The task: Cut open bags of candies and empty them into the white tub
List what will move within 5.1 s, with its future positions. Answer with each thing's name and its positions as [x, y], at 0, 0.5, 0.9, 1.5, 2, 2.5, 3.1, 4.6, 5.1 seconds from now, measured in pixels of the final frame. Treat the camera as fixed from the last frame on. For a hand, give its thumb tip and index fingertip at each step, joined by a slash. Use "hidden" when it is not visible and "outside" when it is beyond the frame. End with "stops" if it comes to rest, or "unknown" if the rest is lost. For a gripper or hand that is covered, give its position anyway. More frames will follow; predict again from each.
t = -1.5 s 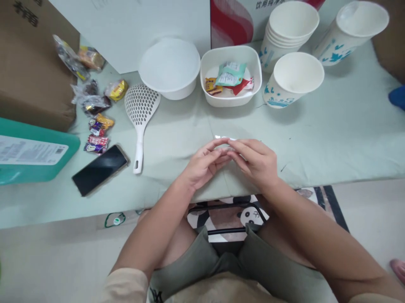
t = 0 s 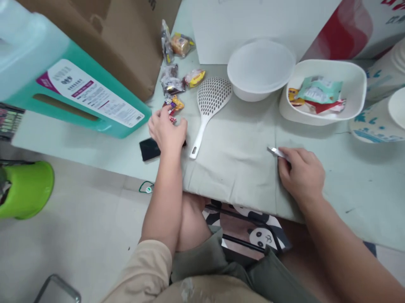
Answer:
white utility knife: [282, 155] [280, 156] [285, 154] [327, 150] [310, 160] [299, 154] [287, 157] [327, 157] [327, 157]
clear plastic candy wrap: [171, 116] [167, 119] [215, 108] [284, 146] [292, 142] [298, 140] [283, 132] [310, 156] [305, 154]
bunch of pink, red and purple candies: [171, 118] [167, 120] [215, 111] [285, 147] [292, 143] [297, 142] [283, 133] [309, 157] [307, 154]
left hand: [182, 121]/[175, 109] [174, 122]/[171, 119] [210, 117]/[201, 111] [277, 136]/[280, 130] [278, 132]/[280, 128] [283, 129]/[286, 129] [268, 120]/[272, 119] [300, 144]/[281, 146] [301, 155]/[288, 145]
right hand: [280, 157]/[277, 151] [280, 158]/[277, 152] [282, 156]/[278, 148] [318, 154]/[310, 142] [301, 166]/[287, 159] [296, 156]/[277, 167] [283, 158]/[272, 170] [305, 157]/[289, 143] [298, 153]/[284, 147]

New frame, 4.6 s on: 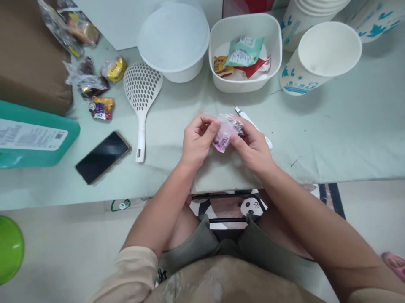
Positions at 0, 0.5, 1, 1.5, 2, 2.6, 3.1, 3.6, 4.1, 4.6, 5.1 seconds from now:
clear plastic candy wrap: [227, 132] [226, 131] [222, 132] [220, 140] [227, 120] [224, 144] [226, 142] [229, 125] [230, 128] [224, 134] [226, 131]
bunch of pink, red and purple candies: [226, 134] [227, 131] [223, 132] [220, 140] [234, 119] [231, 136] [227, 142] [230, 127] stops
left hand: [222, 120]/[216, 127] [229, 132]/[221, 124] [217, 128]/[219, 134] [220, 128]/[216, 132] [202, 120]/[196, 134] [229, 146]/[233, 125] [221, 143]/[226, 135] [232, 133]/[216, 120] [230, 134]/[225, 134] [221, 122]/[213, 129] [202, 118]/[206, 122]
right hand: [228, 133]/[223, 121] [226, 130]/[222, 127] [224, 134]/[217, 127] [223, 134]/[221, 133] [250, 114]/[250, 117] [226, 139]/[233, 125] [254, 117]/[250, 120] [227, 133]/[227, 132] [229, 136]/[225, 131] [231, 132]/[227, 133] [235, 128]/[231, 129]

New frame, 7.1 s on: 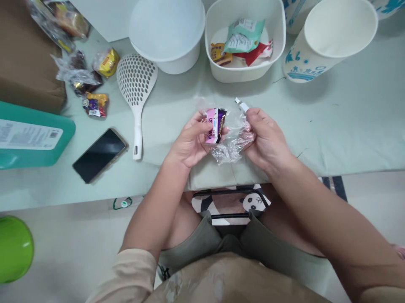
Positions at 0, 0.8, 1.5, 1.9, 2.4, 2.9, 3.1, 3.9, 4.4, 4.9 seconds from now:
clear plastic candy wrap: [228, 139] [217, 120] [217, 130] [209, 118] [195, 112] [204, 117] [208, 119] [226, 108] [219, 108] [228, 111]
bunch of pink, red and purple candies: [215, 125] [220, 125] [226, 132] [240, 126] [270, 107] [236, 31] [222, 46] stops
left hand: [219, 123]/[212, 113] [210, 111]/[223, 104] [215, 113]/[225, 102] [195, 106]/[204, 93] [168, 104]/[178, 89] [171, 101]/[182, 82] [174, 98]/[190, 82] [202, 108]/[206, 124] [182, 96]/[192, 119] [198, 117]/[195, 139]
right hand: [248, 106]/[245, 118] [215, 139]/[225, 123] [216, 129]/[216, 126] [238, 110]/[234, 116] [275, 85]/[268, 89] [240, 38]/[242, 13] [222, 124]/[230, 111] [261, 103]/[247, 115] [263, 99]/[252, 107] [273, 99]/[260, 108]

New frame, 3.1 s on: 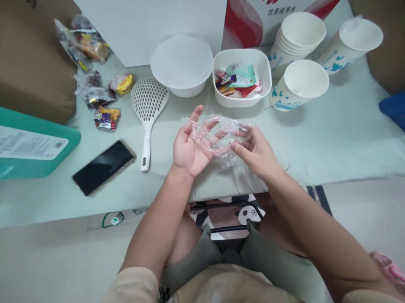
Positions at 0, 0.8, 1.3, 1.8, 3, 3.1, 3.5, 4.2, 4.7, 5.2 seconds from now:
clear plastic candy wrap: [218, 136] [232, 128] [227, 128] [234, 131] [217, 148] [220, 152] [221, 171] [219, 166] [217, 161] [212, 155]
left hand: [192, 119]/[204, 107] [212, 127]/[215, 139] [197, 117]/[204, 135] [212, 134]/[207, 152] [184, 140]/[177, 156] [177, 130]/[175, 155] [231, 160]/[227, 172] [225, 157]/[215, 159] [205, 121]/[205, 139] [194, 113]/[199, 137]
right hand: [230, 141]/[235, 130] [260, 126]/[247, 134] [261, 123]/[252, 128] [268, 123]/[258, 129] [247, 132]/[240, 143] [252, 133]/[244, 144] [235, 151]/[236, 158] [233, 151]/[234, 158] [235, 150]/[237, 156] [236, 152]/[235, 155]

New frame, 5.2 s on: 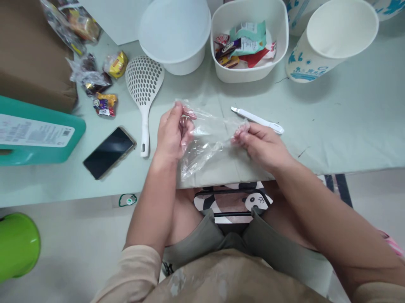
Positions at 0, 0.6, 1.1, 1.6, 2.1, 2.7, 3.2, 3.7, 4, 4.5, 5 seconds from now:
clear plastic candy wrap: [206, 139] [219, 133] [220, 128] [214, 125] [232, 130] [219, 131] [226, 129] [225, 131] [226, 139] [225, 133] [230, 132]
left hand: [181, 89]/[192, 118] [180, 93]/[191, 119] [161, 86]/[184, 116] [153, 94]/[182, 116] [206, 123]/[227, 130] [213, 126]/[210, 129] [211, 133]/[211, 130] [192, 119]/[194, 119] [193, 108]/[198, 125] [207, 121]/[201, 114] [198, 116]/[200, 125]
right hand: [234, 135]/[234, 138] [244, 122]/[246, 136] [267, 104]/[255, 121] [248, 117]/[249, 126] [243, 123]/[254, 123] [241, 127]/[236, 130] [243, 130]/[241, 130] [257, 124]/[256, 127] [282, 120]/[249, 143] [248, 132]/[255, 127] [264, 116]/[259, 130]

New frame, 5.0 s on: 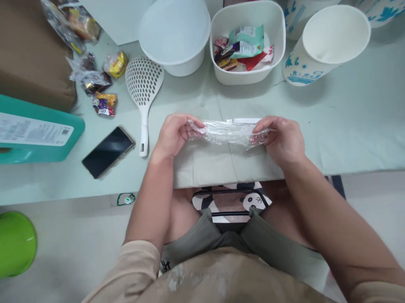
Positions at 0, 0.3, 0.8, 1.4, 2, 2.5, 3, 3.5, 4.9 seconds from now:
clear plastic candy wrap: [228, 133] [224, 128] [227, 130] [223, 150] [225, 133] [226, 145] [239, 131] [227, 123] hidden
left hand: [197, 117]/[199, 126] [204, 127]/[198, 117] [201, 121]/[200, 125] [220, 146]/[222, 143] [207, 127]/[204, 123] [228, 132]/[227, 134] [241, 143]/[238, 148] [232, 126]/[226, 133] [126, 97]/[145, 113]
right hand: [261, 119]/[256, 132] [245, 136]/[252, 133] [251, 125]/[252, 137] [218, 156]/[220, 157] [246, 146]/[236, 155] [230, 159]/[224, 165] [234, 137]/[235, 151] [226, 139]/[220, 135] [158, 82]/[168, 89]

